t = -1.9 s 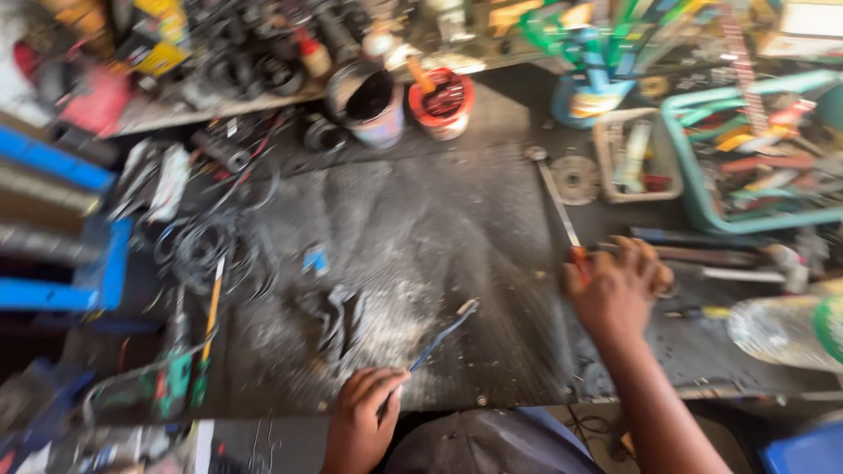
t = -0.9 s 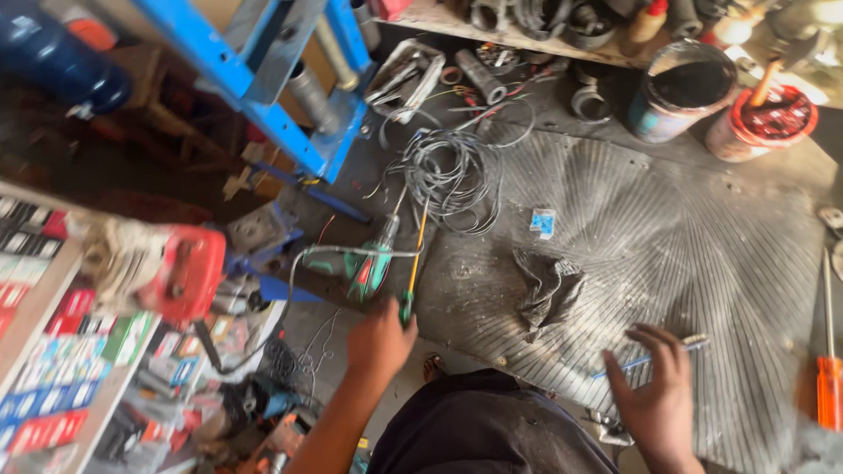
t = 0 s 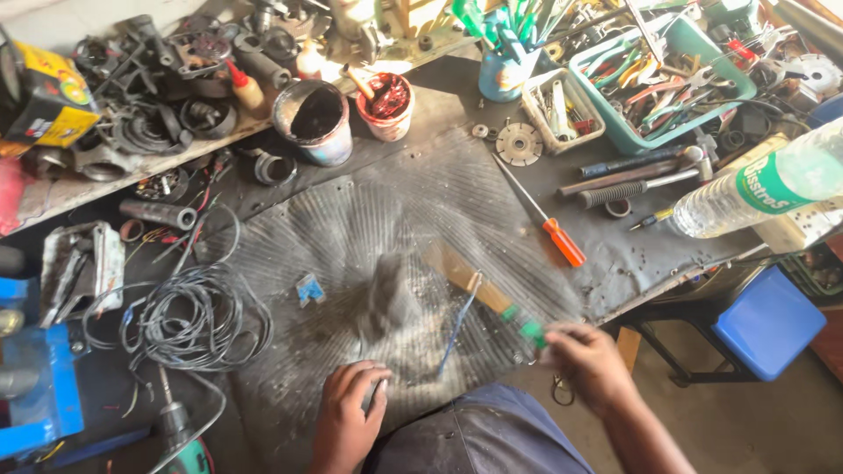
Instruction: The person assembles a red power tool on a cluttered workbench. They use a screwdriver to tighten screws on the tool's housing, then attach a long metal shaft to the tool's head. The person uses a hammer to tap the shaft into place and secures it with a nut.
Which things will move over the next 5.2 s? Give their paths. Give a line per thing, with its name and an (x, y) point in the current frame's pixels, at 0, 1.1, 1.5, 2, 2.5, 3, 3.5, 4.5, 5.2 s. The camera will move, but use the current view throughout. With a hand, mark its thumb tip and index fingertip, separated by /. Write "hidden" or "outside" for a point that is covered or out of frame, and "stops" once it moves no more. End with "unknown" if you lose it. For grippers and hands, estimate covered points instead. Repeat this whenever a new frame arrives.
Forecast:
green-handled screwdriver with yellow shaft: (494, 300) (540, 216) stops
blue toothbrush: (460, 323) (483, 291) (317, 407) (359, 365) (345, 400) (331, 436) outside (412, 362) (533, 183)
dark grey rag: (386, 296) (503, 282) (510, 254) (502, 268) (503, 287) (480, 287) (403, 443) (441, 374) (422, 321)
left hand: (384, 386)/(385, 374) (471, 314)/(465, 314) (341, 416)/(336, 425) (374, 383)/(370, 379) (386, 423)/(382, 419) outside/(347, 471) outside (429, 384)/(446, 383) (437, 325)/(430, 318)
right hand: (548, 332)/(539, 328) (498, 297)/(490, 267) (502, 254)/(497, 239) (490, 270)/(487, 248) (489, 296)/(497, 263) (471, 301)/(476, 255) (389, 454)/(382, 427) (432, 417)/(446, 343) (543, 216)/(552, 216)

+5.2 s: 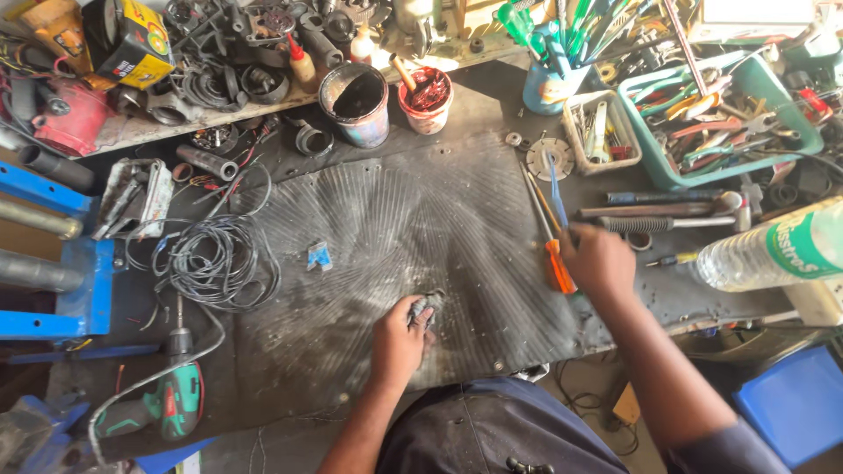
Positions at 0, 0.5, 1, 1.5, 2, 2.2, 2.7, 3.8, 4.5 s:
blue toothbrush: (557, 198) (558, 177) stops
dark grey rag: (423, 311) (446, 310) (426, 285) (264, 372) stops
red power tool: outside outside outside outside outside outside outside (186, 359) (428, 239)
left hand: (431, 315)/(426, 307) (426, 306)/(440, 302) (407, 335)/(387, 308) outside/(249, 455) outside outside outside outside/(225, 425) (394, 341)/(386, 316)
right hand: (558, 232)/(569, 234) (471, 302)/(464, 268) (396, 251)/(371, 271) (223, 372)/(228, 346) outside outside outside (257, 451)/(283, 400) (448, 264)/(448, 247)

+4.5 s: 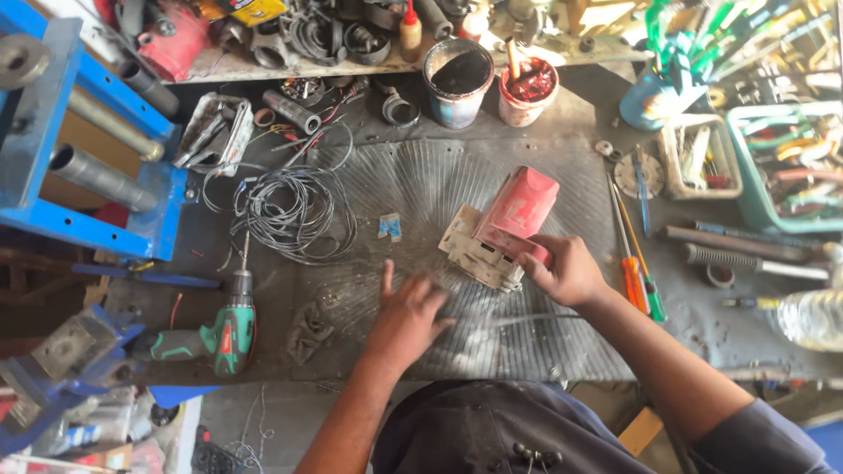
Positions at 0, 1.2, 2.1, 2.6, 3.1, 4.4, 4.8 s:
green-handled screwdriver with yellow shaft: (637, 253) (637, 253) (637, 253) (637, 253) (633, 253) (376, 311) (367, 299)
dark grey rag: (308, 332) (313, 341) (391, 246) stops
red power tool: (507, 230) (502, 292) (497, 288) (503, 286) (503, 286) (468, 279) (461, 291)
left hand: (447, 325)/(443, 299) (328, 346)/(318, 316) (407, 276)/(402, 254) (416, 338)/(419, 322) (437, 326)/(435, 311) (341, 339)/(342, 318) (332, 317)/(338, 302)
right hand: (521, 260)/(519, 243) (490, 332)/(567, 298) (498, 350)/(503, 308) (597, 298)/(595, 278) (650, 295)/(647, 288) (441, 273)/(451, 258) (443, 275)/(448, 260)

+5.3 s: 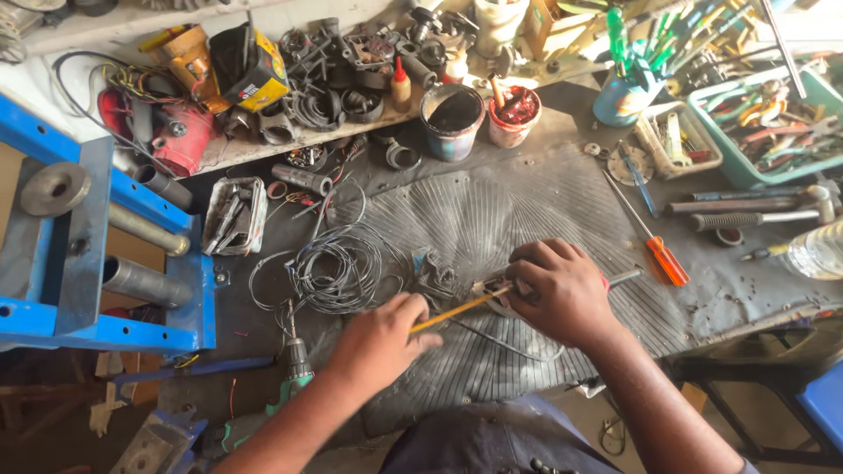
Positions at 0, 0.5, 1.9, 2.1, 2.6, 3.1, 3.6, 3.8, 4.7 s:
green-handled screwdriver with yellow shaft: (445, 316) (457, 311) (485, 295) (482, 298) (543, 246) (537, 157) (596, 256) (683, 235) (673, 228)
red power tool: (520, 296) (524, 293) (550, 299) (550, 299) (550, 299) (550, 299) (550, 299) (562, 309) (557, 312)
small carbon brush with spring: hidden hidden hidden hidden (567, 242) (563, 224) (559, 210) stops
left hand: (435, 342)/(418, 318) (448, 327)/(431, 312) (514, 300)/(508, 278) (498, 295)/(496, 283) (562, 254)/(556, 242) (524, 229)/(527, 173) (610, 229)/(527, 188) (605, 270)/(597, 257) (584, 269)/(580, 257)
right hand: (509, 294)/(513, 279) (510, 297)/(510, 282) (574, 266)/(580, 251) (612, 257)/(610, 242) (573, 246)/(569, 233) (538, 218)/(529, 214) (657, 284)/(633, 277) (730, 234)/(708, 226) (729, 200)/(725, 201)

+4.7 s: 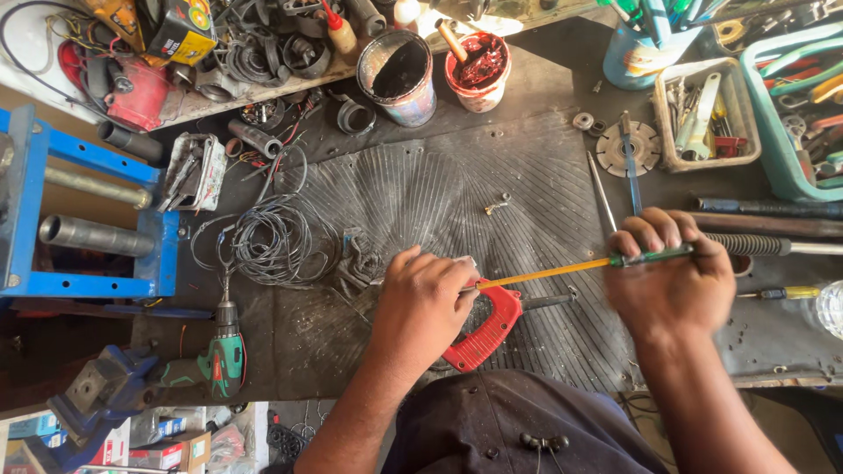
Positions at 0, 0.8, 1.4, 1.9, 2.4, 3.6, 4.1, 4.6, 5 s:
green-handled screwdriver with yellow shaft: (580, 267) (589, 258) (587, 249) (578, 259) (650, 236) (584, 186) stops
red power tool: (477, 320) (466, 319) (459, 321) (463, 322) (464, 312) (451, 316) stops
left hand: (477, 292)/(469, 279) (566, 268)/(550, 287) (545, 275)/(538, 289) (480, 321)/(458, 286) (461, 320)/(456, 309) (425, 247)/(430, 242) stops
right hand: (702, 229)/(695, 231) (752, 193)/(691, 228) (593, 259)/(592, 243) (588, 262)/(587, 224) (631, 234)/(644, 188) (465, 304)/(453, 288) (463, 308)/(454, 287) stops

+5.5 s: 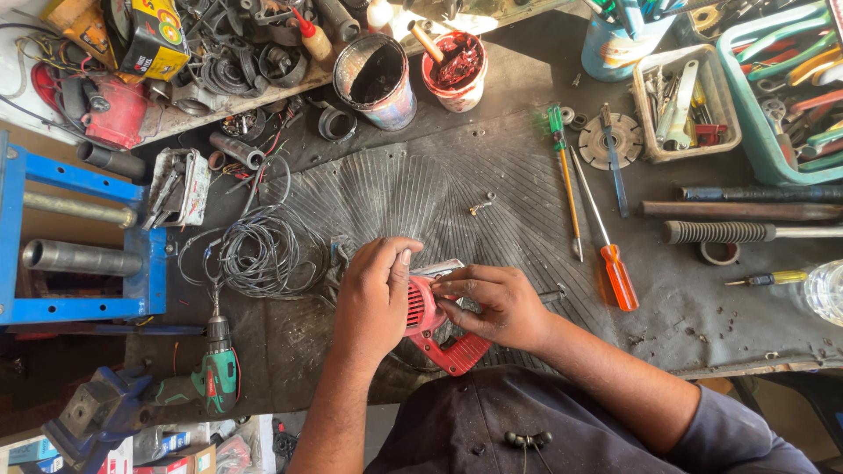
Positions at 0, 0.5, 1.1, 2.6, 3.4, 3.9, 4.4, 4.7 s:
left hand: (407, 250)/(414, 247) (409, 251)/(416, 246) (409, 251)/(416, 246) (385, 243)/(398, 227) (429, 253)/(426, 243) (430, 253)/(424, 244) (434, 255)/(428, 246) (427, 255)/(422, 243)
right hand: (446, 312)/(441, 289) (444, 303)/(439, 286) (447, 311)/(439, 290) (458, 303)/(450, 290) (446, 321)/(438, 295) (448, 309)/(445, 292) (459, 301)/(457, 288) (465, 290)/(459, 283)

